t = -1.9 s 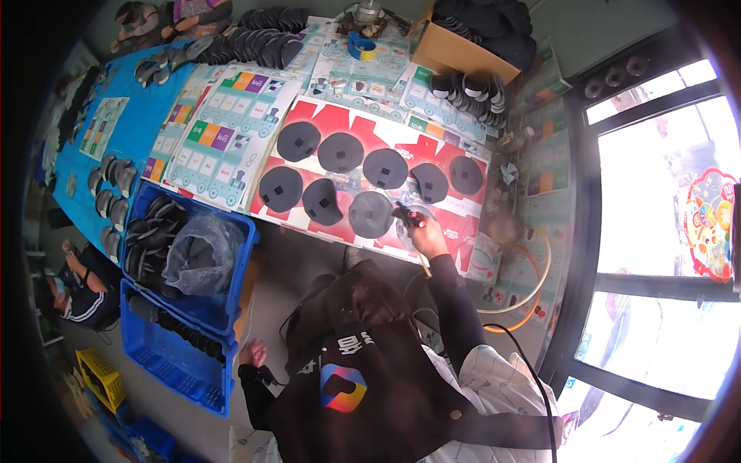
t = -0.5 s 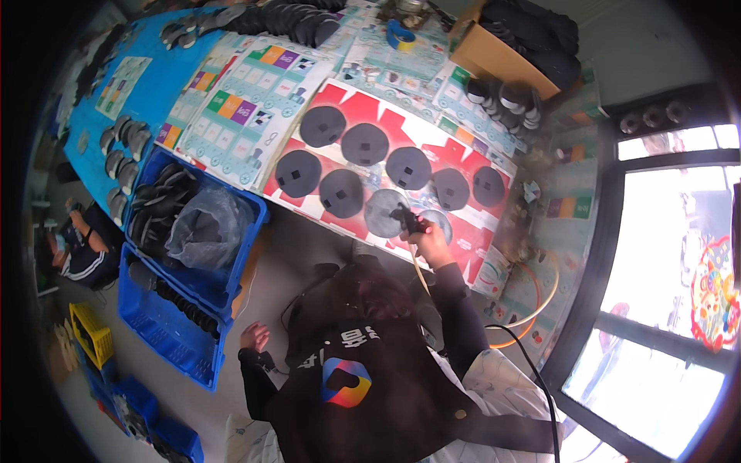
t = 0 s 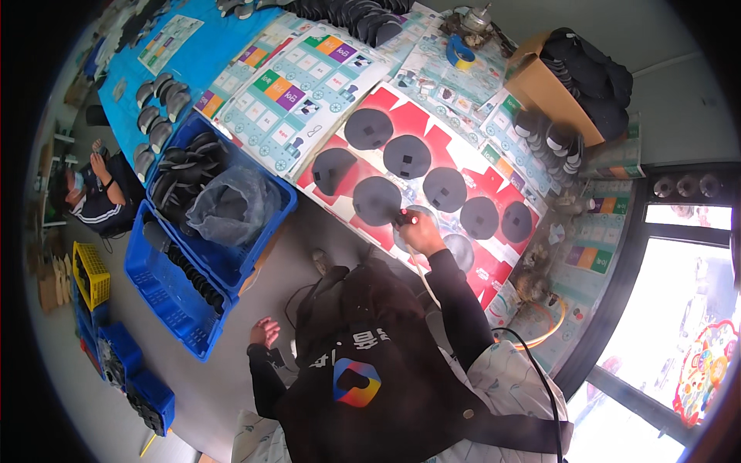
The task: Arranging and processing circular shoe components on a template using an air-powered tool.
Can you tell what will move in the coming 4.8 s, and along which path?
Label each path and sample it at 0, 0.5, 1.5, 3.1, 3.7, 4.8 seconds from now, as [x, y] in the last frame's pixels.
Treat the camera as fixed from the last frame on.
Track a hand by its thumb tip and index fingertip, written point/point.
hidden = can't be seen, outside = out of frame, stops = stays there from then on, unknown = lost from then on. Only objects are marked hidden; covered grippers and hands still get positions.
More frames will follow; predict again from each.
black air spray gun with hose: [401, 218] [395, 204] [391, 222] [357, 173] [346, 175] [356, 177]
left hand: [267, 323]/[268, 318] [257, 311]/[258, 307] [256, 311]/[259, 307] [253, 317]/[255, 312] [264, 325]/[267, 321] [267, 322]/[267, 313]
right hand: [402, 225]/[401, 218] [399, 215]/[400, 206] [400, 229]/[399, 222] [358, 190]/[361, 179] [348, 184]/[347, 174] [356, 189]/[357, 182]

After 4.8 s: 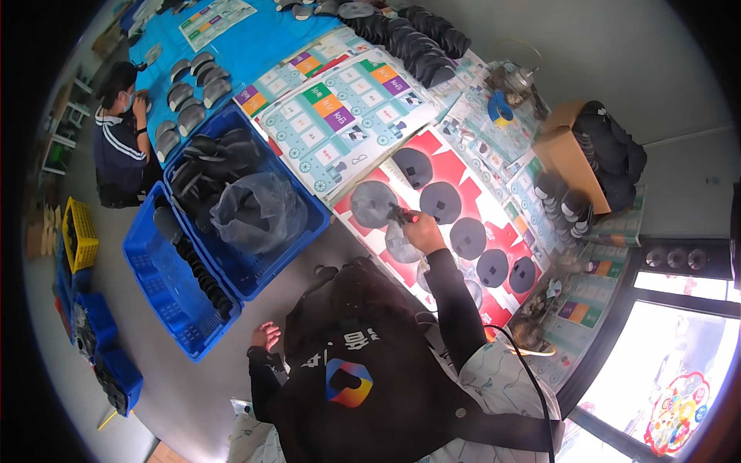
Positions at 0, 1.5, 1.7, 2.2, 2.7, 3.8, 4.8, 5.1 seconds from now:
black air spray gun with hose: [402, 215] [427, 178] [443, 170] [448, 185] [446, 180] [439, 185] [439, 189] [445, 192]
right hand: [401, 227]/[400, 219] [432, 186]/[430, 178] [443, 177]/[444, 168] [453, 193]/[451, 188] [448, 191]/[448, 192] [439, 195]/[441, 191] [440, 199]/[441, 190] [446, 198]/[445, 194]

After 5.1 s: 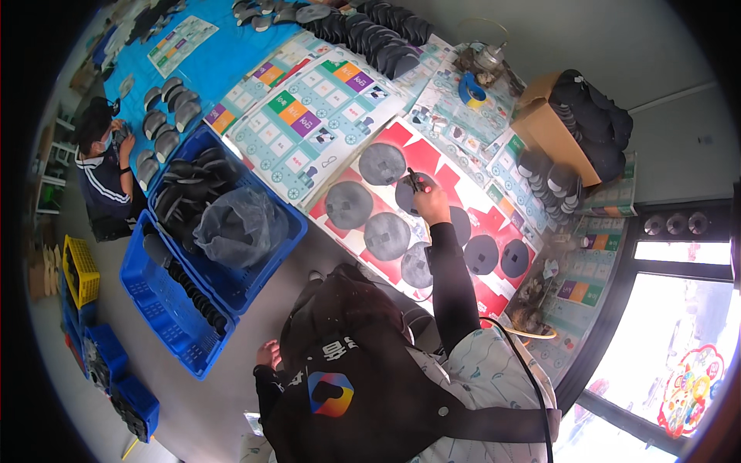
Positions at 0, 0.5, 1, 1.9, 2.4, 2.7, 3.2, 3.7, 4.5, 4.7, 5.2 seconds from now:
black air spray gun with hose: [417, 183] [407, 180] [402, 172] [402, 174] [399, 180] [403, 181] [401, 183] [403, 183] [406, 184] stops

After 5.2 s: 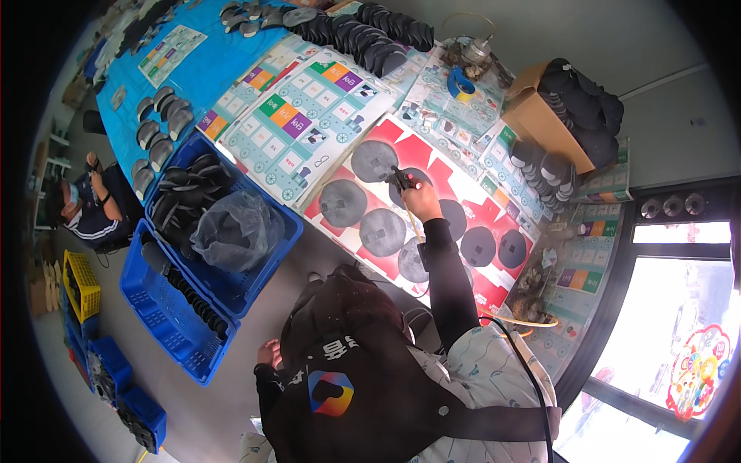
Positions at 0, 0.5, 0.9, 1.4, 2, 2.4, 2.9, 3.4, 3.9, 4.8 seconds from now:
black air spray gun with hose: [403, 179] [407, 181] [443, 205] [436, 202] [450, 213] [436, 201] [434, 206] [441, 214] [445, 215] [473, 231]
left hand: [275, 341]/[276, 337] [274, 341]/[276, 337] [274, 347]/[277, 341] [263, 326]/[267, 322] [267, 339]/[271, 334] [261, 329]/[263, 324] [262, 335]/[265, 330] [260, 331]/[265, 327] [260, 336]/[264, 333] [286, 325]/[289, 322]
right hand: [406, 190]/[404, 184] [410, 193]/[410, 190] [440, 218]/[440, 212] [436, 214]/[436, 212] [449, 218]/[450, 218] [436, 213]/[437, 215] [437, 217]/[437, 213] [441, 220]/[443, 216] [446, 227]/[450, 226] [470, 240]/[470, 237]

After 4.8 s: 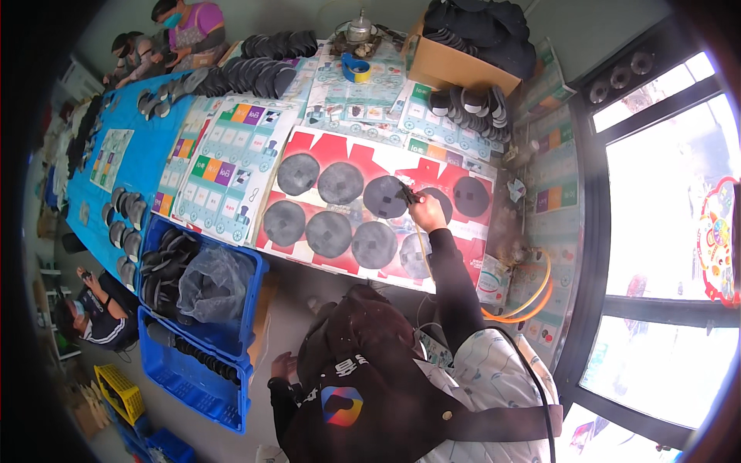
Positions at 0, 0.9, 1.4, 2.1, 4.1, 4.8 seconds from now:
black air spray gun with hose: [410, 197] [416, 212] [419, 206] [407, 198] [416, 212] [447, 216]
left hand: [287, 354]/[290, 350] [283, 350]/[286, 348] [289, 356]/[291, 351] [288, 354]/[291, 350] [290, 356]/[291, 350] [284, 337]/[289, 335]
right hand: [410, 206]/[411, 203] [419, 219]/[419, 220] [420, 215]/[419, 214] [408, 211]/[409, 215] [419, 223]/[419, 221] [452, 229]/[451, 229]

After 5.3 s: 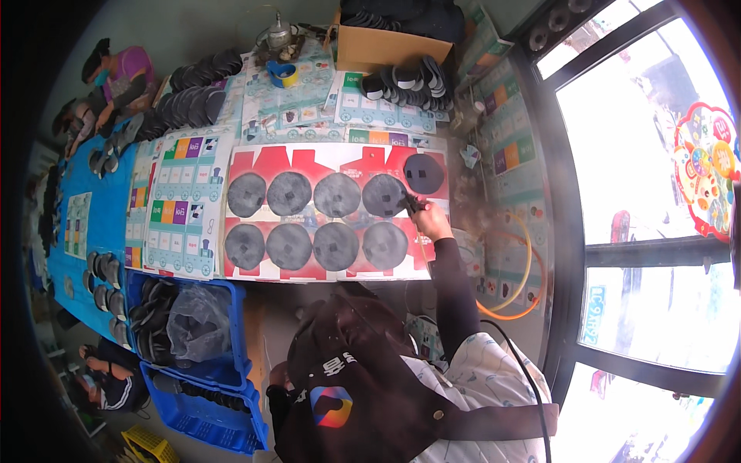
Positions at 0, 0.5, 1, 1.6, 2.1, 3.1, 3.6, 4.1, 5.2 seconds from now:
black air spray gun with hose: [412, 204] [416, 200] [398, 201] [411, 203] [412, 207] [436, 192] [437, 181] [448, 175] [446, 192]
left hand: [287, 364]/[288, 359] [282, 360]/[284, 355] [283, 362]/[284, 356] [283, 361]/[286, 354] [285, 364]/[286, 357] [286, 362]/[288, 355] [289, 357]/[289, 351] [291, 347]/[292, 342] [292, 349]/[295, 343]
right hand: [418, 211]/[415, 212] [417, 212]/[415, 215] [407, 210]/[408, 208] [417, 208]/[418, 209] [415, 214]/[415, 218] [435, 204]/[432, 202] [442, 189]/[441, 191] [450, 184]/[447, 182] [450, 200]/[448, 199]

